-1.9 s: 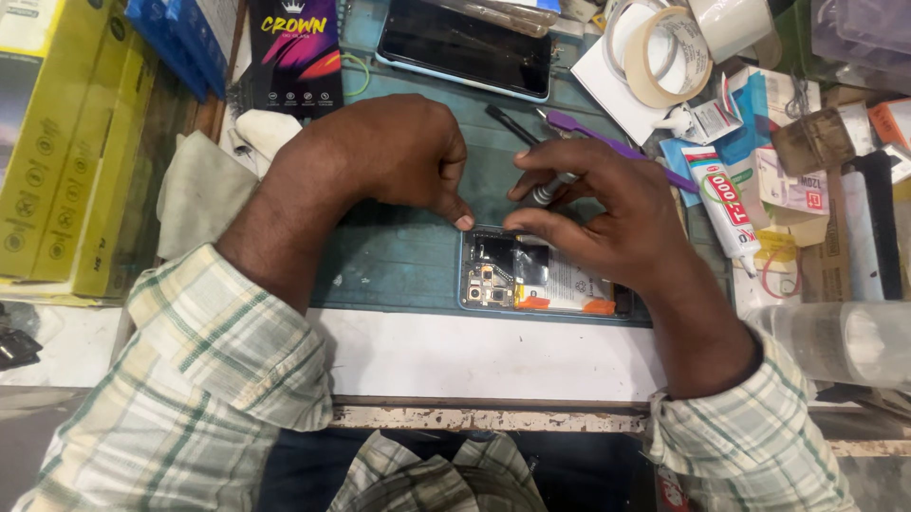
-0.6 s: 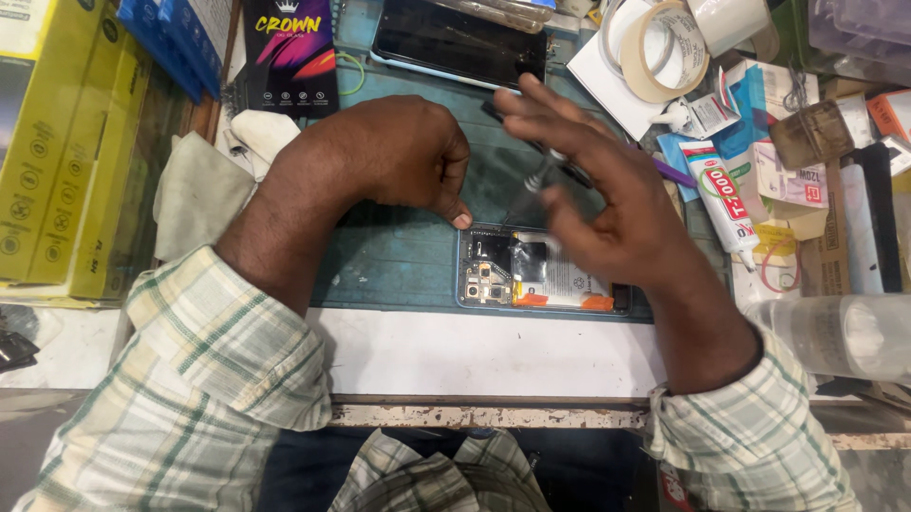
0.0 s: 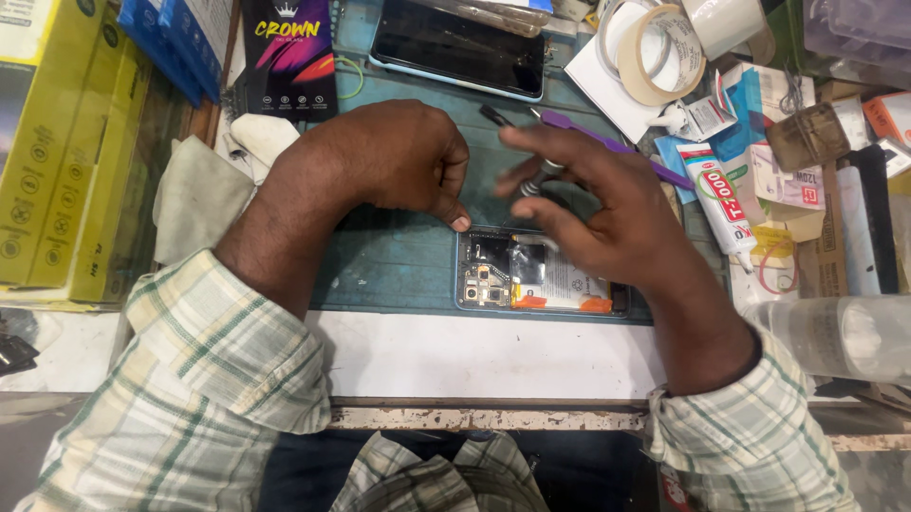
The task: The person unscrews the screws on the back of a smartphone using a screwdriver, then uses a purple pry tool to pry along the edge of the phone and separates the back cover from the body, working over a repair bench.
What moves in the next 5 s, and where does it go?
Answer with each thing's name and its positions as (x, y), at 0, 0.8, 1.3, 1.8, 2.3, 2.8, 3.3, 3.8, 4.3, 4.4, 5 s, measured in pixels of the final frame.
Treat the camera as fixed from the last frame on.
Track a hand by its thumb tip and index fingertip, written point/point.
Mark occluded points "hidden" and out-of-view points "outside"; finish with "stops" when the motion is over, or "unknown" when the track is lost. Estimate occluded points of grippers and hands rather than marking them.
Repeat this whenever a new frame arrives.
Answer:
grey precision screwdriver: (534, 183) (532, 190) (500, 173) (484, 157) (472, 166) (471, 153) (450, 210) (433, 226) (403, 237) stops
left hand: (459, 234)/(432, 205) (453, 232)/(429, 204) (428, 223)/(401, 193) (410, 217)/(387, 187) (404, 218)/(381, 187) (384, 207)/(373, 175) (397, 238)/(384, 202) (385, 256)/(373, 216) (370, 260)/(356, 217) (368, 258)/(357, 216) (359, 263)/(346, 222)
right hand: (522, 205)/(509, 131) (502, 222)/(503, 139) (483, 207)/(470, 111) (463, 191)/(458, 79) (453, 205)/(434, 115) (446, 179)/(447, 81) (429, 232)/(417, 153) (404, 247)/(409, 174) (405, 256)/(375, 167) (398, 261)/(353, 173) (381, 259)/(366, 186)

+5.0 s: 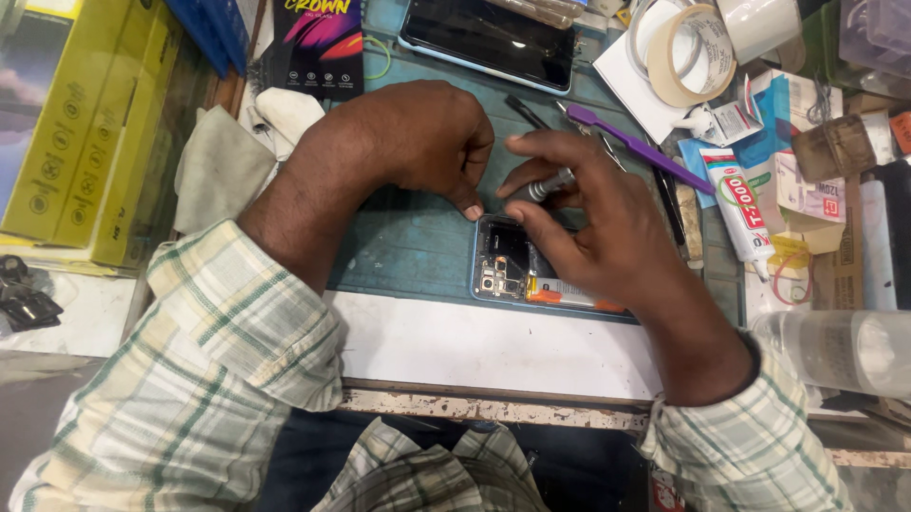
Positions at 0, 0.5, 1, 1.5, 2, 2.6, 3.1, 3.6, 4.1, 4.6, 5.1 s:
grey precision screwdriver: (535, 191) (516, 203) (501, 198) (512, 205) (506, 214) (499, 207) (502, 205) (498, 208) (498, 210) stops
left hand: (469, 222)/(456, 185) (459, 223)/(445, 192) (449, 221)/(437, 189) (460, 225)/(454, 188) (457, 237)/(447, 208) (450, 230)/(443, 199) stops
right hand: (511, 212)/(518, 142) (502, 221)/(502, 159) (470, 232)/(474, 150) (486, 238)/(488, 159) (530, 226)/(493, 161) (495, 216)/(491, 150) (520, 217)/(502, 144) (489, 226)/(493, 149) (478, 236)/(485, 156) (482, 228)/(477, 163) (484, 231)/(473, 168)

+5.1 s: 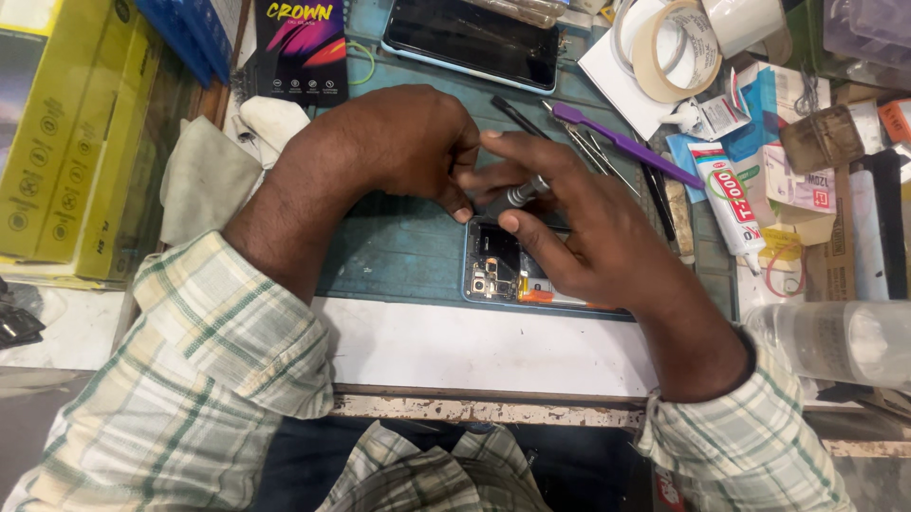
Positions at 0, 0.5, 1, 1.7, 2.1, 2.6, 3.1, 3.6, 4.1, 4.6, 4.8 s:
grey precision screwdriver: (518, 195) (532, 185) (523, 192) (517, 189) (517, 185) (494, 185) (486, 206) (479, 230) (493, 224) (508, 230) (504, 226)
left hand: (458, 221)/(450, 184) (457, 219)/(445, 184) (458, 219)/(443, 185) (456, 214)/(443, 181) (454, 217)/(443, 180) (443, 207)/(428, 171) stops
right hand: (505, 215)/(493, 135) (502, 208)/(518, 116) (499, 218)/(507, 125) (493, 209)/(494, 128) (493, 205)/(496, 129) (478, 205)/(478, 145) (469, 227)/(463, 170) (468, 254)/(451, 199) (474, 249)/(461, 201) (487, 246)/(477, 216) (480, 244)/(473, 210)

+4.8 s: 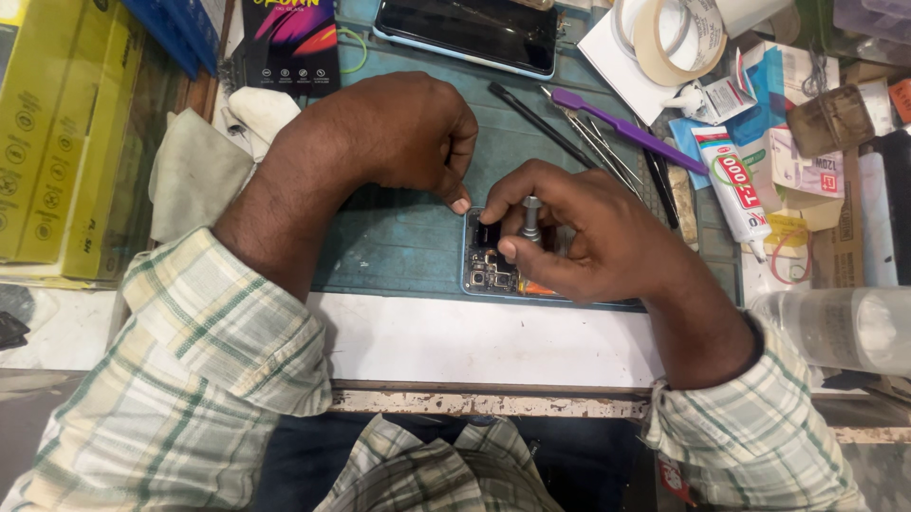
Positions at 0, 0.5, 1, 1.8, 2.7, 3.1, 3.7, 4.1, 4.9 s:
opened smartphone with exposed battery: (549, 256) (549, 256) (549, 256) (549, 256) (549, 256) (549, 256) (561, 203) (532, 204) (548, 182)
grey precision screwdriver: (530, 232) (525, 235) (509, 237) (528, 180) (576, 173) (581, 159) (575, 152) (568, 147) (600, 138)
left hand: (457, 212)/(442, 177) (457, 216)/(442, 181) (460, 217)/(442, 182) (458, 217)/(443, 182) (463, 222)/(448, 192) (467, 209)/(451, 183) (488, 202)/(474, 181) (459, 161)/(458, 148) (471, 224)/(502, 156)
right hand: (505, 252)/(496, 216) (502, 256)/(492, 218) (495, 263)/(485, 216) (504, 192)/(523, 165) (545, 177)/(559, 137) (554, 159)/(563, 123) (551, 152)/(557, 118) (550, 149)/(568, 116) (576, 131)/(599, 91)

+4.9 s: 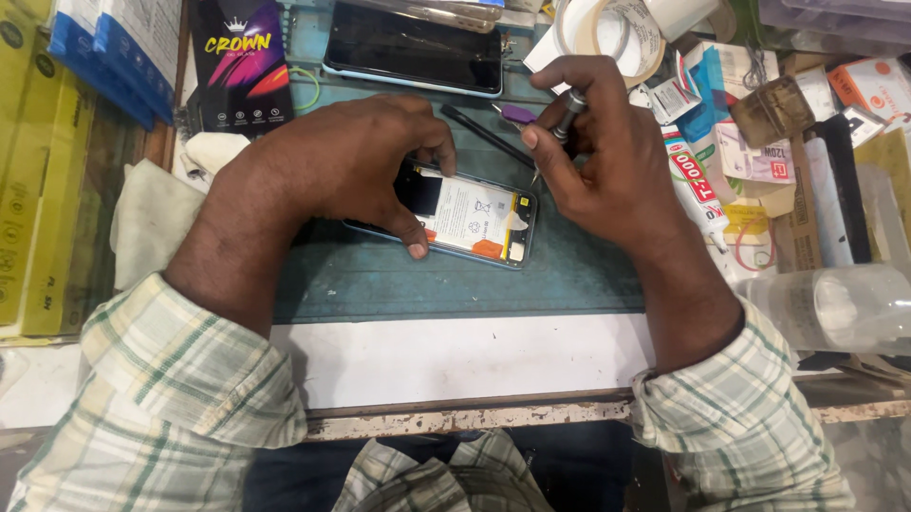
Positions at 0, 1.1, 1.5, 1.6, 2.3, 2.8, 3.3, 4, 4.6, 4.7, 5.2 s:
opened smartphone with exposed battery: (444, 210) (431, 210) (427, 209) (427, 209) (425, 208) (424, 209) (426, 213) (429, 209) (428, 210) (427, 209) (373, 185)
grey precision screwdriver: (559, 134) (542, 142) (541, 137) (542, 134) (532, 140) (563, 137) (507, 160) stops
purple toothbrush-like tool: (576, 142) (576, 142) (576, 142) (576, 142) (576, 142) (576, 142) (576, 142) (563, 117) (539, 158) (558, 154) (556, 158)
left hand: (416, 254)/(446, 168) (408, 260)/(438, 162) (404, 264)/(436, 162) (404, 264)/(437, 160) (411, 258)/(428, 164) (428, 241)/(426, 166) (416, 186)/(423, 165) (425, 224)/(426, 167) (421, 215)/(405, 162) (427, 254)/(439, 174) (382, 241)/(398, 147)
right hand: (529, 128)/(551, 75) (501, 170)/(525, 110) (500, 150)/(525, 95) (506, 140)/(525, 92) (499, 153)/(510, 90) (519, 133)/(525, 93) (498, 180)/(489, 126) (533, 116)/(540, 97) (517, 173)/(514, 149) (522, 173)/(539, 156) (524, 170)/(533, 151)

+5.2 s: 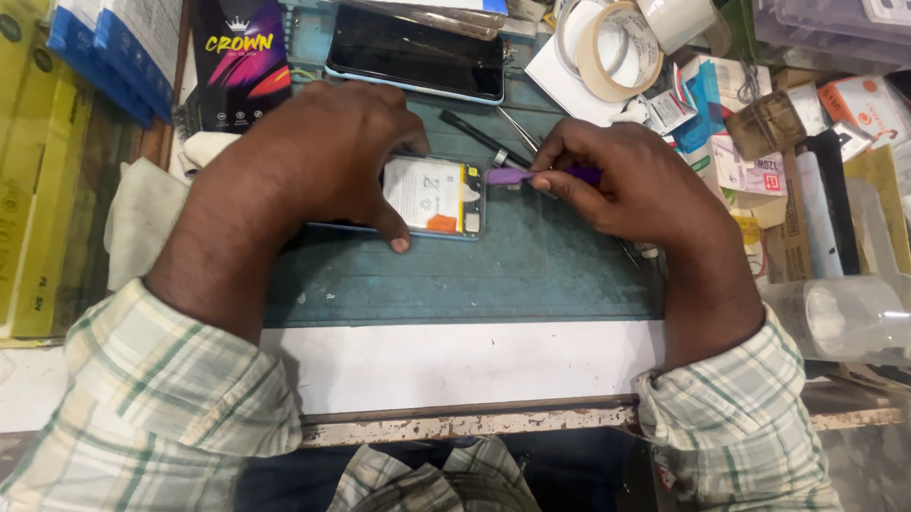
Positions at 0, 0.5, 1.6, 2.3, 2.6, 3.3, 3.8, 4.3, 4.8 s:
opened smartphone with exposed battery: (391, 195) (389, 190) (390, 182) (393, 183) (393, 184) (362, 154) (366, 156) stops
purple toothbrush-like tool: (569, 176) (552, 182) (565, 158) (562, 183) (560, 184) (534, 151) (539, 128) (538, 127) (537, 157)
left hand: (395, 249)/(414, 158) (392, 246)/(403, 147) (397, 240)/(405, 142) (399, 240)/(407, 143) (402, 241)/(410, 144) (380, 216)/(380, 115) (391, 215)/(381, 118) (394, 219)/(385, 122) (393, 222)/(387, 128)
right hand: (536, 185)/(545, 168) (515, 199)/(528, 186) (519, 177)/(535, 163) (521, 209)/(529, 195) (523, 205)/(528, 191) (498, 174)/(506, 156) (503, 148)/(511, 131) (503, 145)/(514, 128) (505, 183)/(510, 174)

